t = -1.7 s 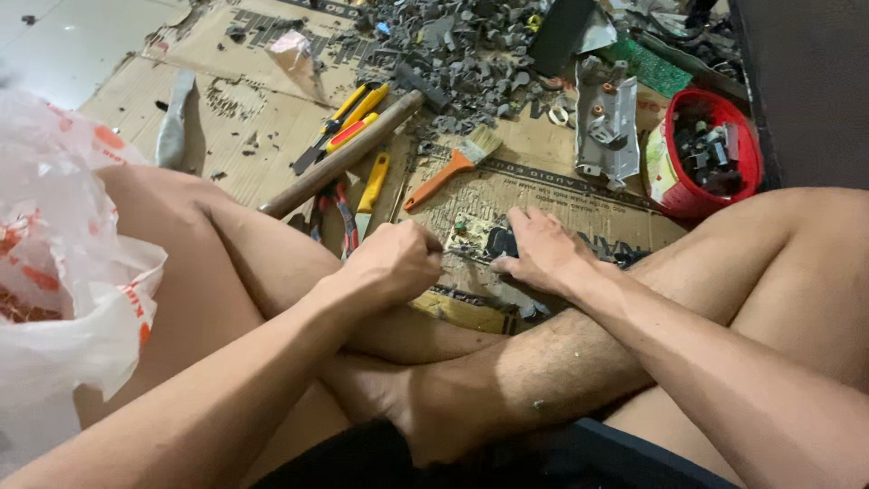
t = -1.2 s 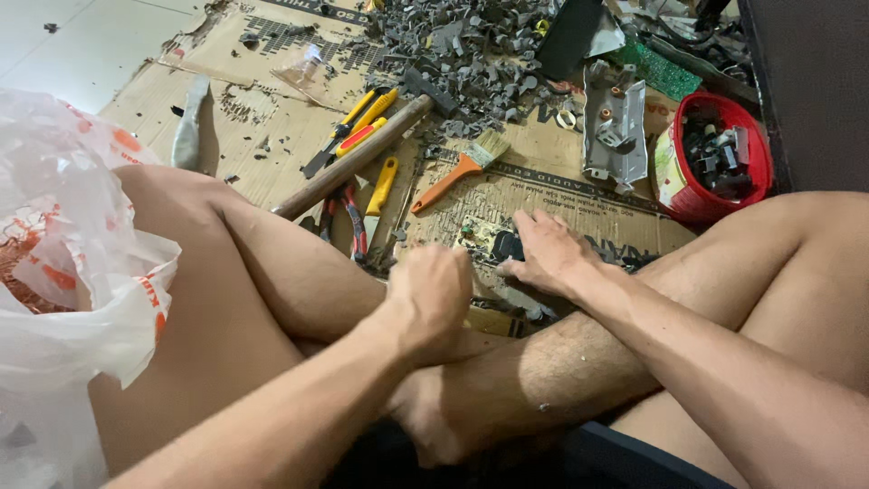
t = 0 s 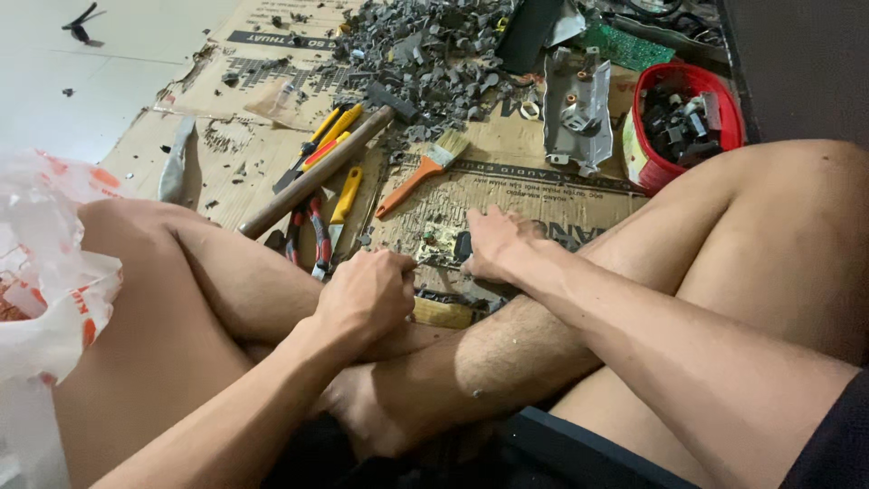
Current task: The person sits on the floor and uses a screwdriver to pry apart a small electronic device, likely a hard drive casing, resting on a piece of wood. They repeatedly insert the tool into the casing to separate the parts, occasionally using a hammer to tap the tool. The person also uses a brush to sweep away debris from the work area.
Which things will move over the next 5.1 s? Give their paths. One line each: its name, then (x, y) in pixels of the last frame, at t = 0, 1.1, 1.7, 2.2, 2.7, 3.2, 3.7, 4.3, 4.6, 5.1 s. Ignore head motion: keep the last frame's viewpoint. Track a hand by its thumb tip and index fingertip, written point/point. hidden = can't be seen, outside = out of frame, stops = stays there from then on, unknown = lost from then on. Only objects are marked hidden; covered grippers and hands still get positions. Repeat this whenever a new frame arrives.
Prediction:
circuit board assembly with black block and cord: (462, 246) (455, 243) (453, 238) (457, 246) (440, 248) (460, 232) stops
yellow-handled screwdriver: (420, 262) (427, 262) (418, 255) (411, 249) (417, 258) (424, 268) (441, 256) (434, 253) (443, 254) (442, 246)
left hand: (409, 277)/(411, 289) (416, 294)/(422, 295) (442, 299)/(430, 296) (404, 268)/(404, 269) (418, 279)/(418, 289) (419, 281)/(425, 282) (431, 278)/(433, 289) (439, 261)/(443, 258) (430, 282)/(440, 281) (439, 271)/(445, 279)
right hand: (465, 270)/(476, 234) (462, 265)/(466, 240) (460, 261)/(467, 235) (465, 263)/(470, 239) (453, 269)/(447, 245) (473, 267)/(484, 248) (469, 262)/(483, 244) stops

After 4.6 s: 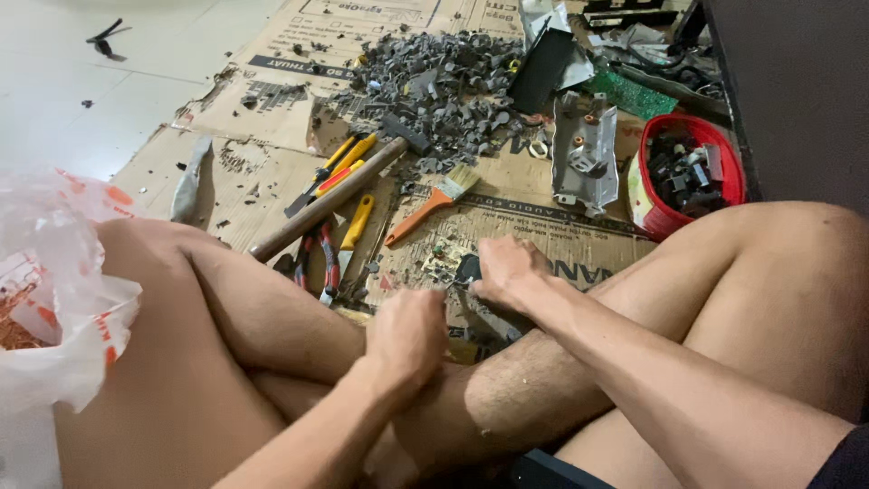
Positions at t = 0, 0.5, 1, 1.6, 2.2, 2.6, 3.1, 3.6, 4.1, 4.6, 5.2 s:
circuit board assembly with black block and cord: (468, 268) (464, 263) (464, 266) (463, 264) (461, 266) (464, 263) (465, 265) (461, 260) (462, 262) (448, 265) (450, 270)
yellow-handled screwdriver: (447, 287) (446, 279) (429, 278) (428, 275) (425, 275) (432, 276) (446, 279) (459, 282) (420, 273) (408, 278) hidden
left hand: (433, 315)/(442, 313) (443, 305)/(448, 312) (431, 295)/(440, 302) (430, 290)/(442, 289) (425, 290)/(434, 284) (421, 296)/(427, 306) (415, 269)/(411, 279) (453, 284)/(448, 281) (422, 286)/(428, 282) (397, 285)/(410, 286) (406, 266)/(398, 270)
right hand: (475, 290)/(488, 271) (471, 292)/(486, 271) (471, 291)/(487, 269) (471, 285)/(484, 266) (469, 289)/(481, 270) (473, 282)/(482, 267) (467, 288)/(488, 267) (468, 276)/(482, 254) (459, 291)/(475, 255) (455, 290)/(455, 259) (462, 285)/(461, 267)

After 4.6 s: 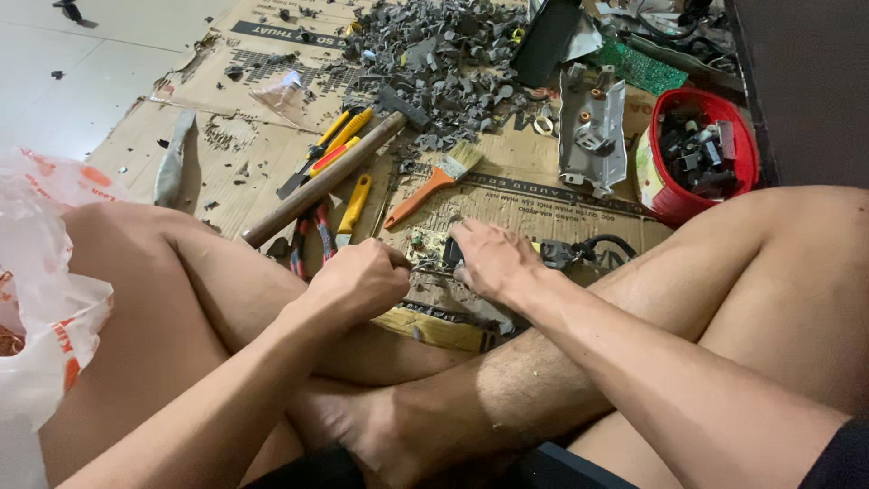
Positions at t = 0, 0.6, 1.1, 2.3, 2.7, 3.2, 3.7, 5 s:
yellow-handled screwdriver: (414, 269) hidden hidden (416, 273) (418, 272) (423, 271) hidden (438, 271)
left hand: (403, 276)/(416, 277) (411, 256)/(402, 259) (414, 256)/(405, 268) (407, 277)/(416, 283) (407, 280)/(418, 279) (411, 275)/(420, 274) (406, 261)/(403, 275) (427, 281)/(432, 291)

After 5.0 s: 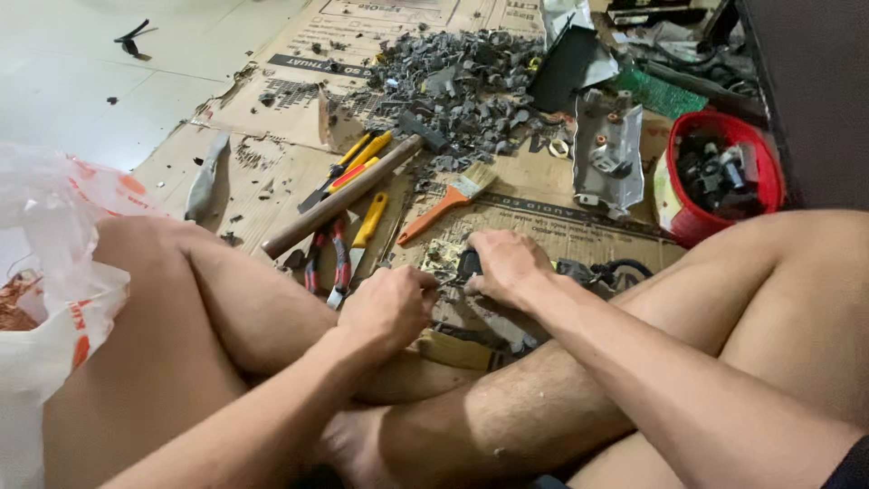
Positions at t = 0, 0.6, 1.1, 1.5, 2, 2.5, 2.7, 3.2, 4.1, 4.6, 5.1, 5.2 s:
circuit board assembly with black block and cord: (468, 264) (467, 263) (463, 268) (466, 264) (490, 255) (505, 254) (496, 260) (496, 247) (498, 228) (503, 231) (498, 226) (496, 225)
yellow-handled screwdriver: (440, 285) (447, 285) (435, 280) (446, 280) (438, 290) (430, 301) stops
orange-handled paintbrush: (451, 198) (451, 198) (451, 198) (451, 198) (448, 204) (429, 219) (438, 227) (441, 253) (406, 238) (459, 235) (439, 249) (428, 253)
left hand: (430, 296)/(436, 307) (431, 308)/(438, 313) (426, 288)/(429, 300) (431, 288)/(436, 294) (402, 252)/(404, 236) (427, 262)/(415, 253) (427, 253)/(436, 235) (404, 255)/(412, 246) (408, 243)/(408, 235) (411, 245)/(418, 239) (404, 237)/(411, 241) (411, 237)/(415, 241)
right hand: (468, 284)/(471, 257) (463, 287)/(469, 258) (462, 287)/(468, 262) (464, 284)/(471, 257) (485, 289)/(496, 250) (503, 286)/(519, 252) (495, 285)/(509, 253) (492, 275)/(503, 247) (481, 253)/(514, 215) (485, 249)/(515, 217) stops

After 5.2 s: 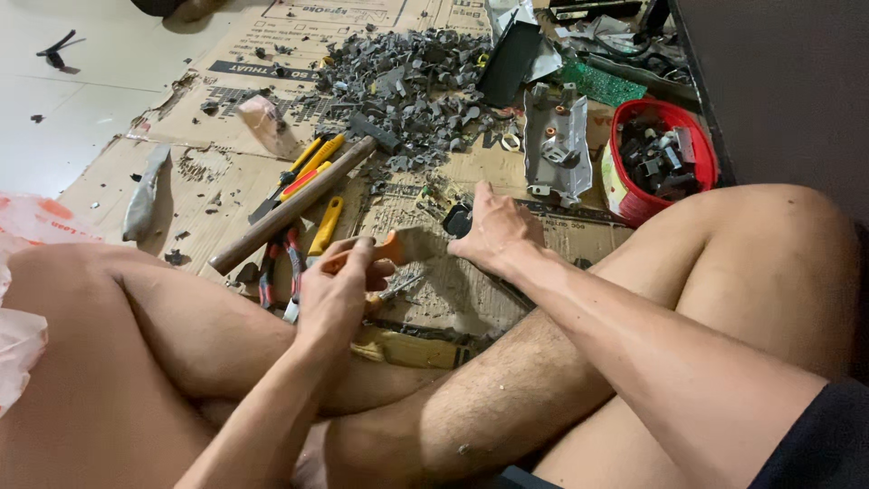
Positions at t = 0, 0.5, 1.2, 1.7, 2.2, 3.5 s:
circuit board assembly with black block and cord: (458, 220) (454, 224) (454, 227) (455, 219) (468, 203) (453, 244)
yellow-handled screwdriver: (386, 295) (386, 295) (386, 295) (386, 295) (386, 295) (419, 283)
orange-handled paintbrush: (387, 251) (354, 233) (353, 237) (402, 250) (288, 233) (295, 233)
left hand: (367, 236)/(373, 241) (339, 226)/(352, 227) (328, 223)/(352, 231) (327, 228)/(363, 241) (371, 274)/(338, 247) (420, 301)/(425, 303)
right hand: (449, 241)/(473, 211) (440, 256)/(468, 219) (446, 255)/(470, 218) (450, 260)/(473, 221) (449, 230)/(482, 197) (451, 268)/(455, 242)

